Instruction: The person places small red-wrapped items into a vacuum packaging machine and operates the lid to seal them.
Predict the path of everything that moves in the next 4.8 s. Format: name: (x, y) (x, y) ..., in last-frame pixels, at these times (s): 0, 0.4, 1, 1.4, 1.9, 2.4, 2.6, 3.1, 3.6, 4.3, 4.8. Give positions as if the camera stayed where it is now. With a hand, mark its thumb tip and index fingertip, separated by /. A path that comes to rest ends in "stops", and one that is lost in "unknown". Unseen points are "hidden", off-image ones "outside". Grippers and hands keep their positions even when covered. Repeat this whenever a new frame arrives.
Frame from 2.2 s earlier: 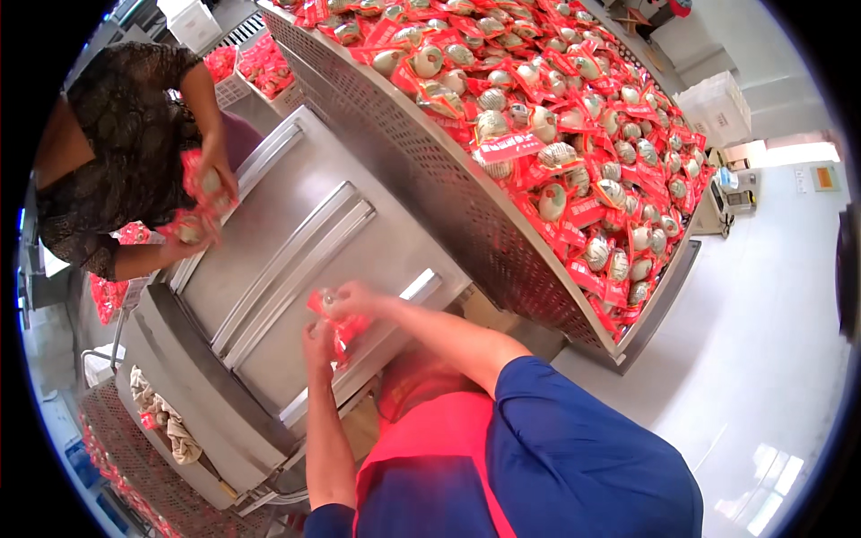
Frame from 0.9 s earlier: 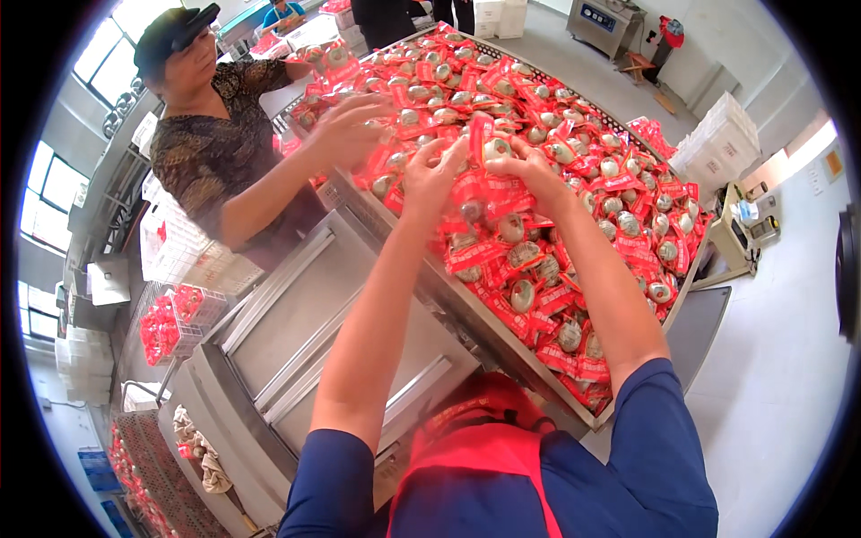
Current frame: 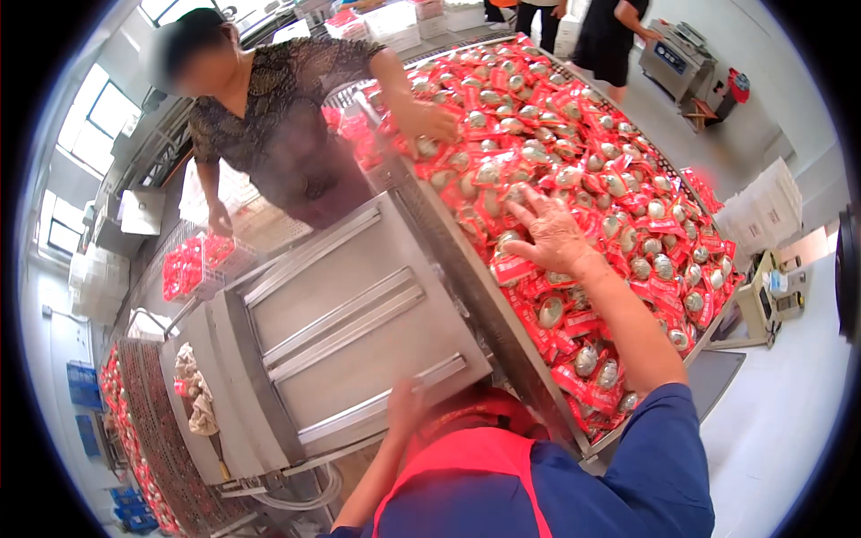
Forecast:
left hand: (426, 390)/(421, 383) (387, 456)/(391, 457) (361, 460)/(365, 462) (361, 455)/(360, 460) (382, 437)/(376, 437) (453, 451)/(465, 429) (485, 403)/(499, 350) (377, 497)/(378, 497) (371, 488)/(372, 482) (346, 484)/(345, 482) (446, 503)/(454, 471)
right hand: (510, 247)/(515, 201) (471, 238)/(482, 177) (372, 431)/(375, 424) (417, 478)/(429, 470) (437, 507)/(447, 502) outside outside outside outside outside outside

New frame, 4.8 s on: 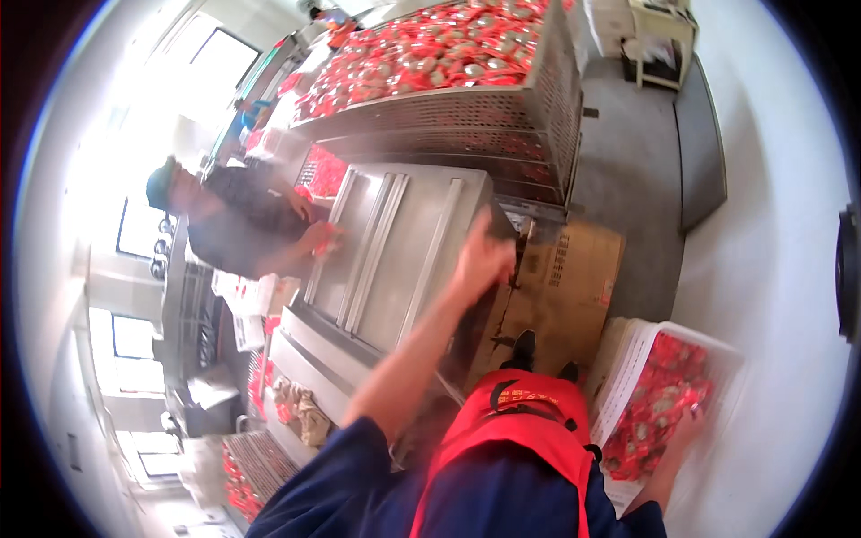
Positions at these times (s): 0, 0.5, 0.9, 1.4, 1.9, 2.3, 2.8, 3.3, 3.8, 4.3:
bunch of red-wrapped egg packets: hidden hidden (689, 409) (696, 400) (469, 292) (379, 272) (386, 285) hidden hidden hidden
red-wrapped egg packet: hidden hidden hidden hidden hidden hidden hidden (398, 276) (403, 233) (411, 233)
left hand: (505, 250)/(483, 219) (563, 282)/(558, 292) (542, 364)/(542, 363) (641, 362)/(637, 373) (452, 294)/(490, 294) (399, 297)/(420, 295) (377, 309)/(390, 299) (390, 317)/(400, 318) (405, 251)/(404, 256) (419, 243)/(429, 248)
right hand: (686, 408)/(690, 405) (690, 416)/(694, 411) (702, 420)/(704, 415) (698, 415)/(696, 410) (480, 297)/(474, 293) (388, 271)/(386, 272) (396, 292)/(388, 296) (415, 274)/(414, 263) (412, 224)/(406, 226) (434, 233)/(436, 237)

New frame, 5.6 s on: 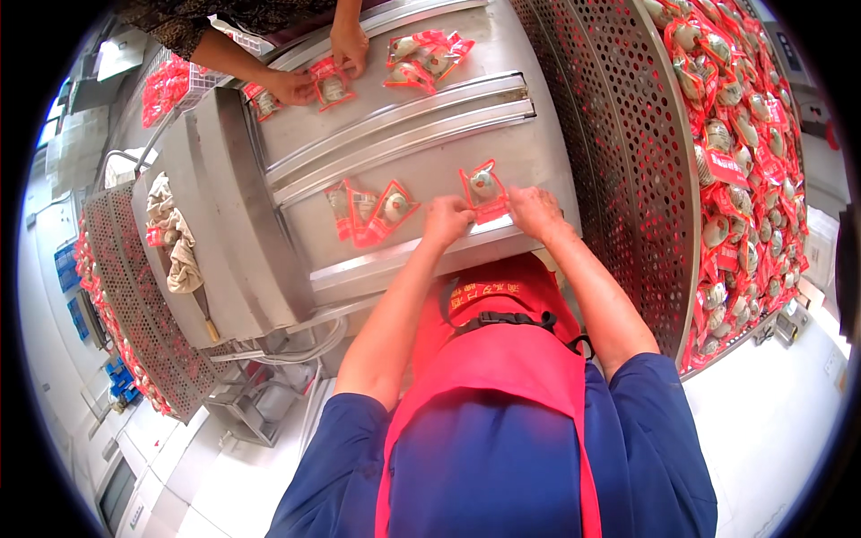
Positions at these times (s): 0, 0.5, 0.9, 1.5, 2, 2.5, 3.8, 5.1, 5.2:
red-wrapped egg packet: (484, 191) (490, 204) (489, 207) (518, 204) stops
red-wrapped egg packet: (389, 213) (389, 213) (389, 213) (389, 213) (389, 213) (403, 209) (429, 237) (451, 207) (452, 208)
left hand: (474, 214)/(468, 211) (476, 229)/(473, 224) (470, 220)/(467, 215) (498, 208)/(505, 195) (441, 238)/(445, 235) (394, 211)/(390, 196) (424, 254)/(425, 251) (437, 230)/(435, 226) (439, 230)/(436, 227)
right hand: (510, 205)/(517, 204) (527, 213)/(530, 210) (509, 225)/(514, 240) (543, 226)/(538, 232) (429, 206)/(420, 190) (435, 187)/(438, 186) (444, 238)/(446, 238) (476, 213)/(481, 212) (476, 213)/(481, 210)

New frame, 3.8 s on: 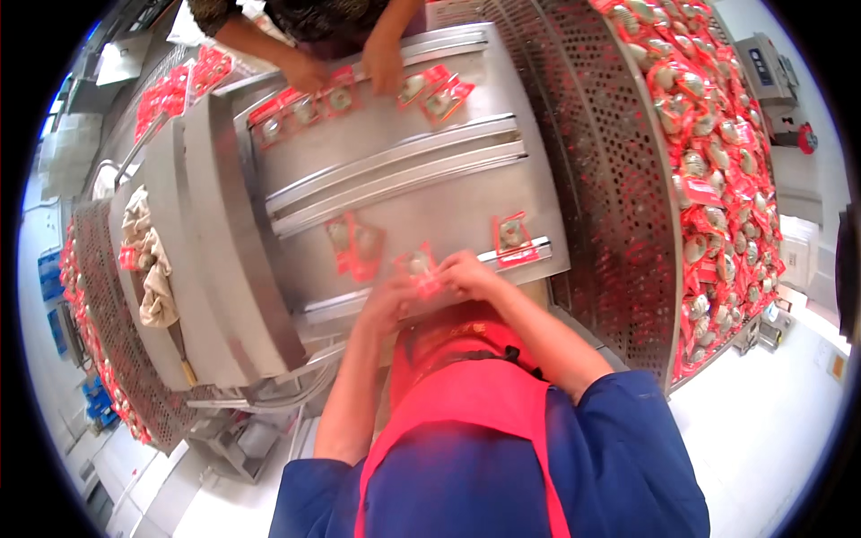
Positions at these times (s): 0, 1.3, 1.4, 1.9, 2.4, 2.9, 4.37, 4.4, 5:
red-wrapped egg packet: (424, 272) (444, 243) (444, 244) (450, 252) (447, 258) (465, 248) stops
red-wrapped egg packet: (366, 249) (366, 249) (366, 249) (366, 249) (366, 249) (366, 249) (405, 252) stops
left hand: (420, 288)/(421, 285) (431, 265)/(428, 261) (432, 265)/(429, 262) (435, 269)/(431, 264) (429, 265)/(424, 261) (448, 248)/(453, 241) (396, 270)/(392, 264) (399, 267)/(394, 262) (403, 271)/(398, 268)
right hand: (438, 272)/(439, 272) (468, 249)/(472, 248) (469, 248)/(472, 246) (478, 251)/(481, 250) (464, 282)/(473, 289) (489, 270)/(488, 276) (432, 253)/(431, 251) (435, 251)/(433, 248) (440, 251)/(437, 249)

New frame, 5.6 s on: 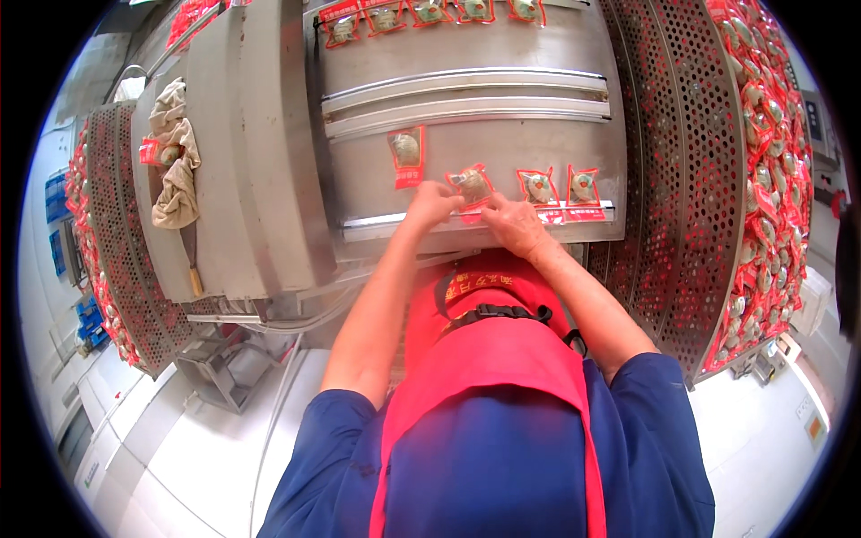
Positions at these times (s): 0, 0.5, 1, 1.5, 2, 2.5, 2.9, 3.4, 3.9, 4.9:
red-wrapped egg packet: (471, 190) (495, 195) stops
red-wrapped egg packet: (408, 155) (408, 155) (406, 159) (410, 177) (398, 189) (387, 195) (383, 205) (376, 208) (378, 204) (362, 211)
left hand: (459, 204)/(455, 206) (467, 196)/(463, 196) (393, 171)/(396, 174) (402, 194)/(399, 194) (385, 213)/(386, 207) (373, 215)/(371, 214) (369, 214)/(360, 211) (376, 227)/(386, 238) (372, 234)/(378, 238) (389, 265)/(396, 275)
right hand: (492, 219)/(490, 215) (488, 224)/(488, 225) (424, 175)/(425, 178) (443, 188)/(444, 187) (433, 199)/(432, 195) (418, 207)/(420, 204) (408, 206)/(411, 201) (401, 205)/(399, 200) (401, 200)/(398, 195) (226, 154)/(227, 142)

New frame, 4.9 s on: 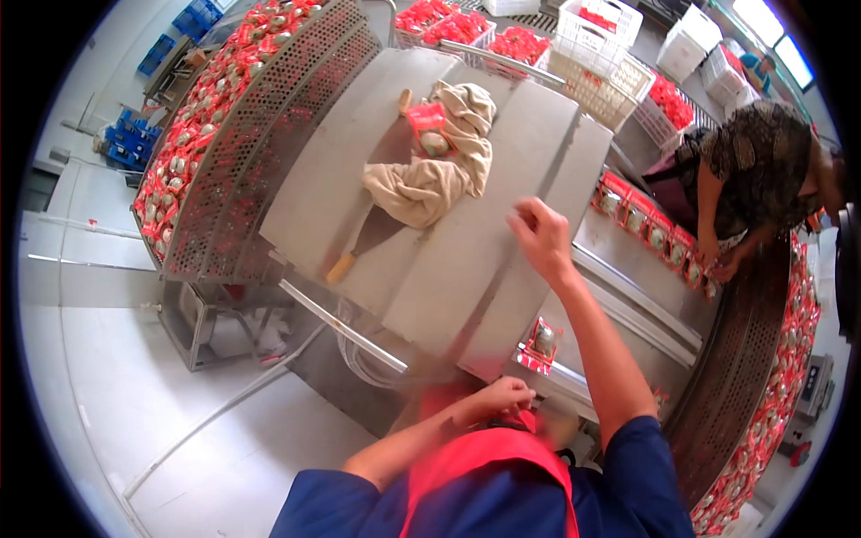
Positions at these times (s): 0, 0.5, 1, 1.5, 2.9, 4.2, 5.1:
red-wrapped egg packet: (429, 129) (435, 136) (569, 334) (578, 376) (577, 352) (573, 362) (570, 361)
left hand: (534, 395)/(528, 404) (533, 403)/(529, 413) (550, 340)/(562, 360) (565, 371)/(563, 376) (557, 365)/(553, 361) (550, 374)/(547, 380) (603, 384)/(603, 373)
right hand: (517, 219)/(523, 210) (453, 119)/(453, 110) (605, 335)/(601, 331) (596, 386)/(593, 386) (593, 366)/(592, 365) (576, 363)/(575, 342) (617, 412)/(607, 422)

